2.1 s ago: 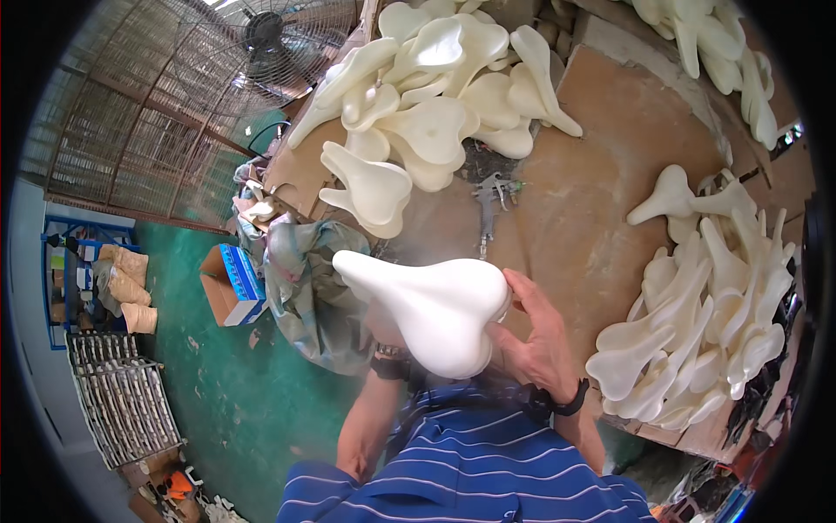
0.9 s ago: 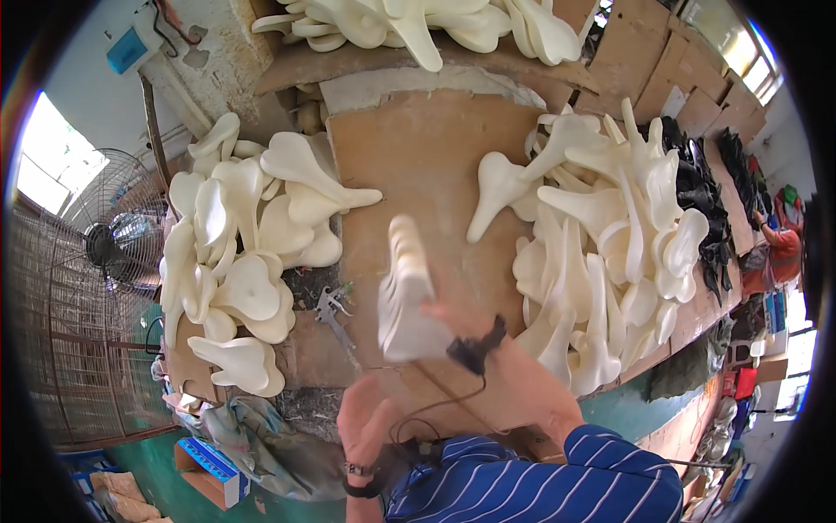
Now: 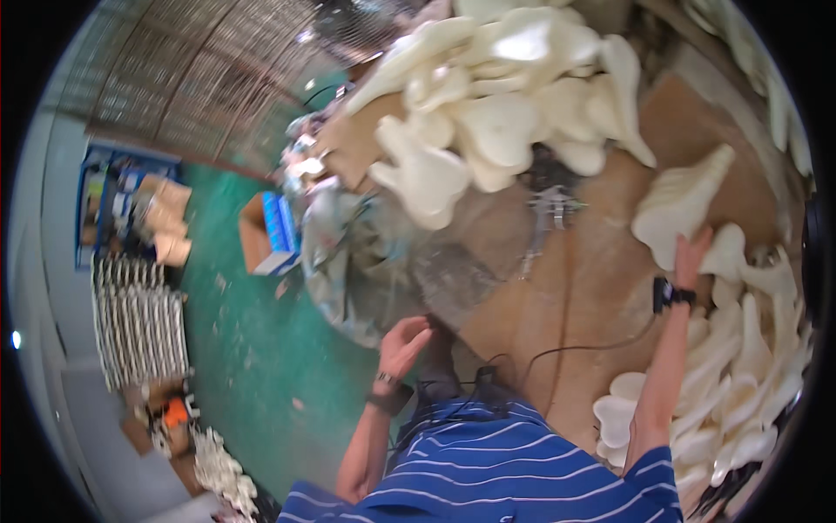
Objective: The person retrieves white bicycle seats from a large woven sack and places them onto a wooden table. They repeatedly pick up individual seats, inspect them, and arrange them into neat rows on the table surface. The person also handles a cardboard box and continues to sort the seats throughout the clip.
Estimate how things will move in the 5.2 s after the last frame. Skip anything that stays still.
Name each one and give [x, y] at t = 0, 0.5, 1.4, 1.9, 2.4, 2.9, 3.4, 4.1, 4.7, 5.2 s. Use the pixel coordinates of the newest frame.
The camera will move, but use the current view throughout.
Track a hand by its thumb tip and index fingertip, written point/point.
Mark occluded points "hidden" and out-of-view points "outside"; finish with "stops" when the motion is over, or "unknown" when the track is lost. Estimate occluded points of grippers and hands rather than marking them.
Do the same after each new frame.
long stack of white foam bicycle seats: hidden hidden [394, 277] [398, 278] [408, 286] [395, 285] [361, 271] [272, 270] [493, 299] [535, 292]
left hand: [427, 332]/[424, 321] [390, 308]/[388, 304] [385, 309]/[379, 304] [393, 287]/[371, 282] [407, 295]/[383, 289] [394, 289]/[374, 285] [358, 290]/[339, 281] [275, 303]/[242, 296] [461, 316]/[421, 278] [514, 277]/[489, 241]
right hand: [681, 235]/[707, 227] [503, 315]/[505, 286] [432, 289]/[432, 261] [437, 298]/[433, 263] [443, 305]/[441, 272] [441, 301]/[435, 268] [434, 285]/[431, 261] [317, 346]/[298, 299] [489, 350]/[492, 324] [530, 324]/[541, 305]

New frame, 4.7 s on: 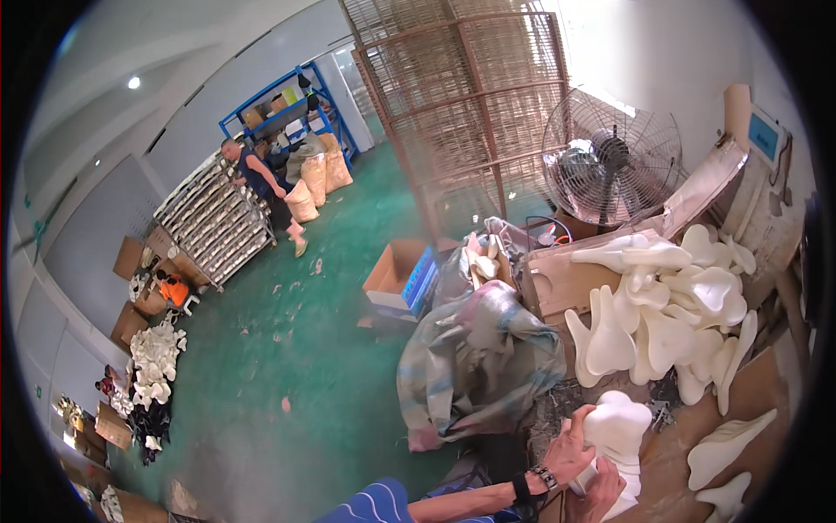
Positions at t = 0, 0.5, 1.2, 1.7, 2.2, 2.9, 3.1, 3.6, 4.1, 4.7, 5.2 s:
long stack of white foam bicycle seats: [614, 445] [624, 458] [610, 465] [619, 470] [616, 467] [614, 464] [614, 462] [614, 464] [619, 463] [664, 502] [655, 493]
left hand: [592, 445]/[588, 406] [626, 440]/[634, 407] [608, 443]/[637, 421] [601, 446]/[629, 423] [598, 442]/[621, 420] [593, 433]/[618, 421] [596, 432]/[617, 419] [595, 436]/[618, 424] [604, 438]/[630, 424] [687, 481]/[716, 466] [603, 454]/[607, 439]
right hand: [576, 482]/[599, 462] [599, 481]/[618, 471] [598, 491]/[621, 480] [594, 500]/[626, 498] [591, 505]/[621, 495] [594, 498]/[622, 487] [596, 494]/[621, 482] [592, 495]/[625, 478] [594, 490]/[619, 477] [641, 511]/[656, 520] [666, 492]/[673, 503]

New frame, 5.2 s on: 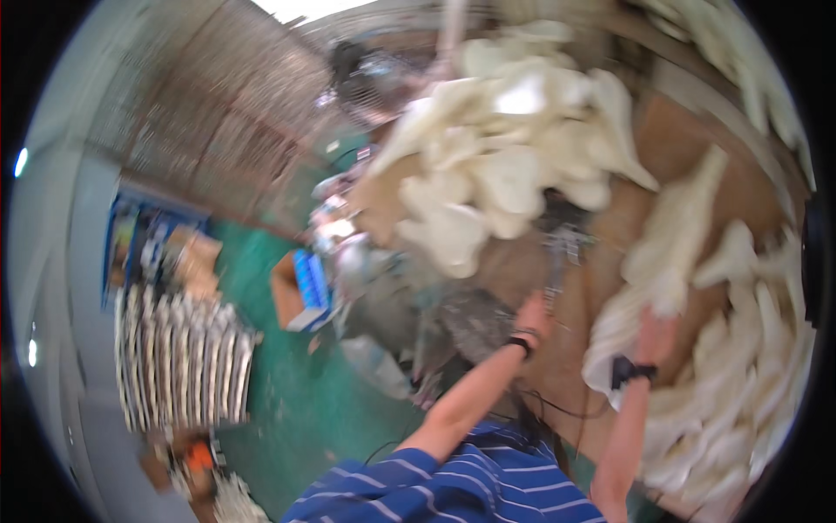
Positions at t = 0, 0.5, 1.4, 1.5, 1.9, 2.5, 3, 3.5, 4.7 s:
long stack of white foam bicycle seats: [637, 311] [646, 319] [626, 339] stops
metal spray gun with hose: [562, 248] [551, 255] [506, 298] [509, 300] [558, 364] [619, 438] outside outside outside
left hand: [550, 315]/[542, 300] [556, 310]/[553, 303] [513, 379]/[515, 356] [515, 379]/[517, 357] [565, 428]/[564, 403] [585, 460]/[588, 463] [541, 480]/[559, 465] [580, 359]/[590, 347] [571, 357]/[582, 347]
right hand: [647, 306]/[669, 306] [669, 294]/[691, 291] [477, 350]/[509, 319] [469, 351]/[500, 320] [526, 398]/[549, 376] [588, 463]/[604, 446] outside outside outside

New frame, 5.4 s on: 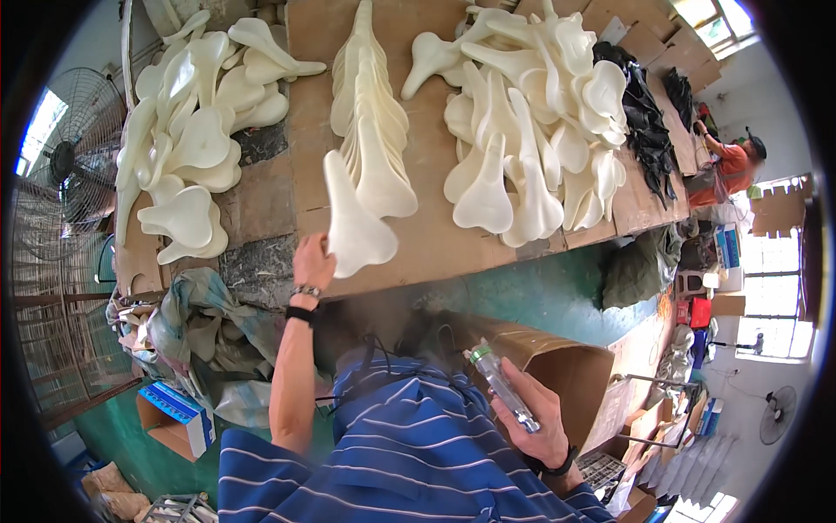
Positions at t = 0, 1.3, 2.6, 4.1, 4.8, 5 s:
metal spray gun with hose: [504, 386] [495, 345] [509, 370] [515, 350] [523, 321] [529, 311]
white foam bicycle seat: [355, 229] [288, 203] [167, 174] stops
white foam bicycle seat: [385, 180] [385, 180] [376, 175] [382, 204] [313, 249] [322, 238]
left hand: [328, 254]/[324, 237] [292, 240]/[275, 230] [351, 201]/[347, 178] [349, 217]/[343, 206] [305, 269]/[295, 266] [310, 260]/[298, 253]
right hand: [498, 402]/[505, 362] [484, 361]/[495, 321] [491, 388]/[513, 342] [501, 365]/[514, 324] [515, 340]/[525, 290] [516, 331]/[533, 280]

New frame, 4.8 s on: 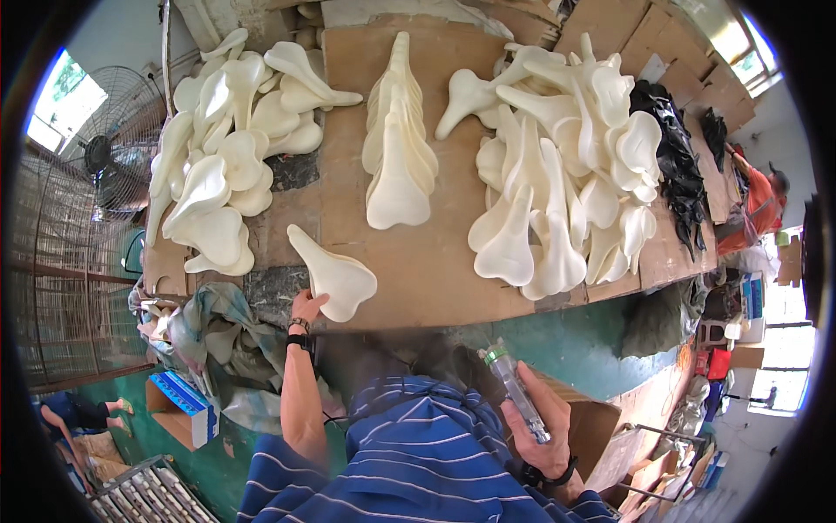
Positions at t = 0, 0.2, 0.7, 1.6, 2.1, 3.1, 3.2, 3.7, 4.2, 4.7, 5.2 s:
long stack of white foam bicycle seats: [398, 177] [398, 177] [398, 177] [398, 177] [398, 177] [435, 168] [430, 164] [330, 167] [195, 172] stops
metal spray gun with hose: [516, 392] [522, 385] [513, 396] [525, 375] [511, 383] [507, 353] [502, 347] [485, 333] [453, 316] [438, 270] [433, 267]
white foam bicycle seat: [337, 278] [345, 270] [409, 212] [376, 224] [407, 221] [427, 199] [430, 194] [355, 192] hidden hidden hidden
white foam bicycle seat: hidden hidden hidden hidden hidden hidden hidden hidden [167, 143] [168, 130] [181, 82]
left hand: [327, 297]/[318, 292] [332, 290]/[322, 281] [390, 221]/[382, 198] [356, 245]/[347, 219] [379, 230]/[368, 200] [415, 204]/[415, 171] [412, 208]/[407, 176] [357, 221]/[332, 197] [181, 162]/[167, 185] [161, 164]/[159, 166] [171, 111]/[170, 110]
right hand: [507, 407]/[523, 364] [507, 401]/[531, 357] [499, 410]/[521, 369] [506, 392]/[533, 348] [495, 400]/[518, 354] [489, 363]/[511, 324] [485, 355]/[500, 324] [472, 343]/[476, 327] [445, 326]/[448, 299] [430, 290]/[437, 254] [425, 281]/[436, 248]

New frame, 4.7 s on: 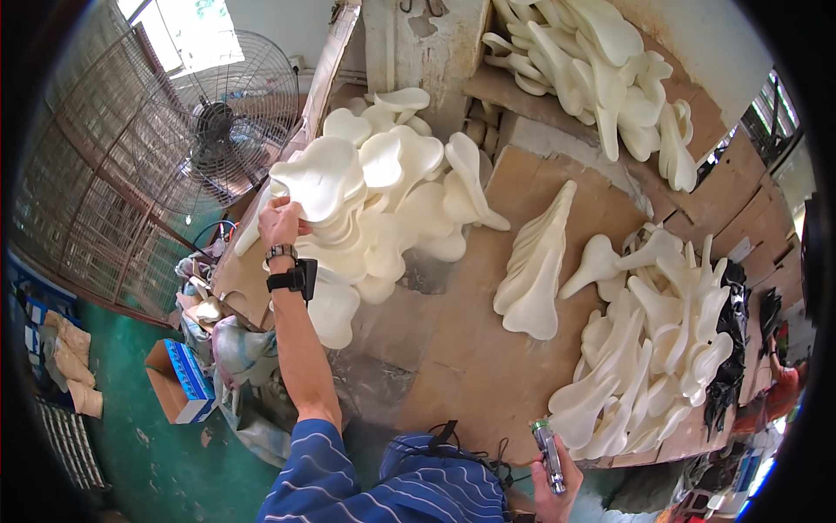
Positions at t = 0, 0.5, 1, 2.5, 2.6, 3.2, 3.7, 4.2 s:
metal spray gun with hose: [549, 455] [546, 452] [546, 462] [554, 496] [554, 498] [545, 493] [578, 491] [577, 484]
white foam bicycle seat: [320, 174] [349, 122] [356, 127] hidden hidden hidden hidden hidden
white foam bicycle seat: [534, 307] [534, 307] [534, 307] [532, 306] [528, 311] [515, 313] [512, 323] [472, 321]
left hand: [295, 203]/[290, 199] [324, 145]/[322, 142] [349, 235]/[326, 190] [502, 311]/[503, 296] [497, 309]/[498, 299] [482, 308]/[482, 302] [476, 318]/[477, 309] [436, 330]/[437, 316]
right hand: [536, 467]/[552, 442] [536, 460]/[554, 437] [535, 469]/[554, 446] [538, 506]/[569, 477] [537, 507]/[569, 479] [534, 505]/[558, 475] [558, 499]/[590, 472] [560, 491]/[591, 463]

